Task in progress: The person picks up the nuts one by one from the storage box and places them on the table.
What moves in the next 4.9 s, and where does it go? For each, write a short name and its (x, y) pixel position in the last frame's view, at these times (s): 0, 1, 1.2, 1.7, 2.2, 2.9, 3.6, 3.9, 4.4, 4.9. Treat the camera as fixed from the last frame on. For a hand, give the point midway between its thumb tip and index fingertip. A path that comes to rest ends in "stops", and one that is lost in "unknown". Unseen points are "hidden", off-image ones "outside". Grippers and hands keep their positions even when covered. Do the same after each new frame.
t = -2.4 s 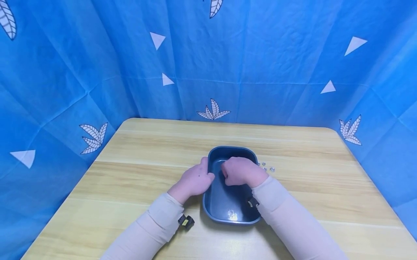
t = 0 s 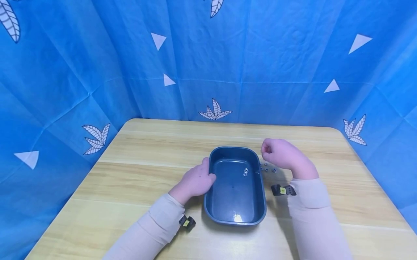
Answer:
right hand: (263, 155) (271, 163) (271, 163) (272, 163) (271, 160) (261, 157) (252, 160) (243, 163) (233, 168) (236, 173)

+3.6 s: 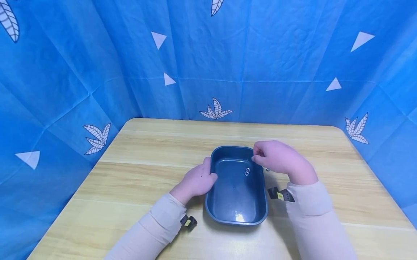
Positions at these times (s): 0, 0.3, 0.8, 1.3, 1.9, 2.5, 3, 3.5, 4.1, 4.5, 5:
right hand: (253, 159) (244, 163) (234, 167) (238, 172) (232, 170) (226, 171) (227, 173) (225, 171) (232, 165) (240, 160) (252, 157)

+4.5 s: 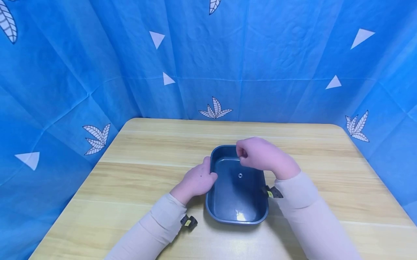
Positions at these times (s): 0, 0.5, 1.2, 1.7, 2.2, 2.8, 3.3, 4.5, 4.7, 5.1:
right hand: (239, 159) (252, 156) (271, 152) (276, 159) (276, 161) (275, 158) (269, 153) (251, 160) (245, 163) (234, 169)

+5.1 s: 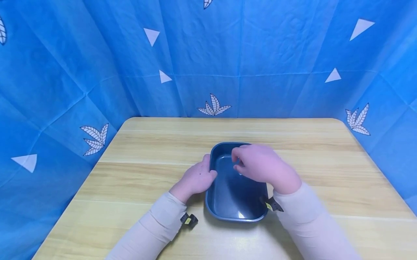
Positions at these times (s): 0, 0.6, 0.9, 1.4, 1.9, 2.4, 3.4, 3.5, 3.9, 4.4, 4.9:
right hand: (233, 167) (229, 173) (234, 174) (238, 176) (238, 178) (237, 178) (232, 175) (232, 175) (232, 176) (235, 176) (245, 167)

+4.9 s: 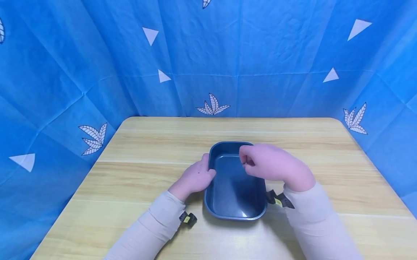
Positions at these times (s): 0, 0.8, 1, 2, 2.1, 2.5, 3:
right hand: (244, 166) (263, 154) (271, 153) (283, 162) (283, 163) (280, 163) (280, 161)

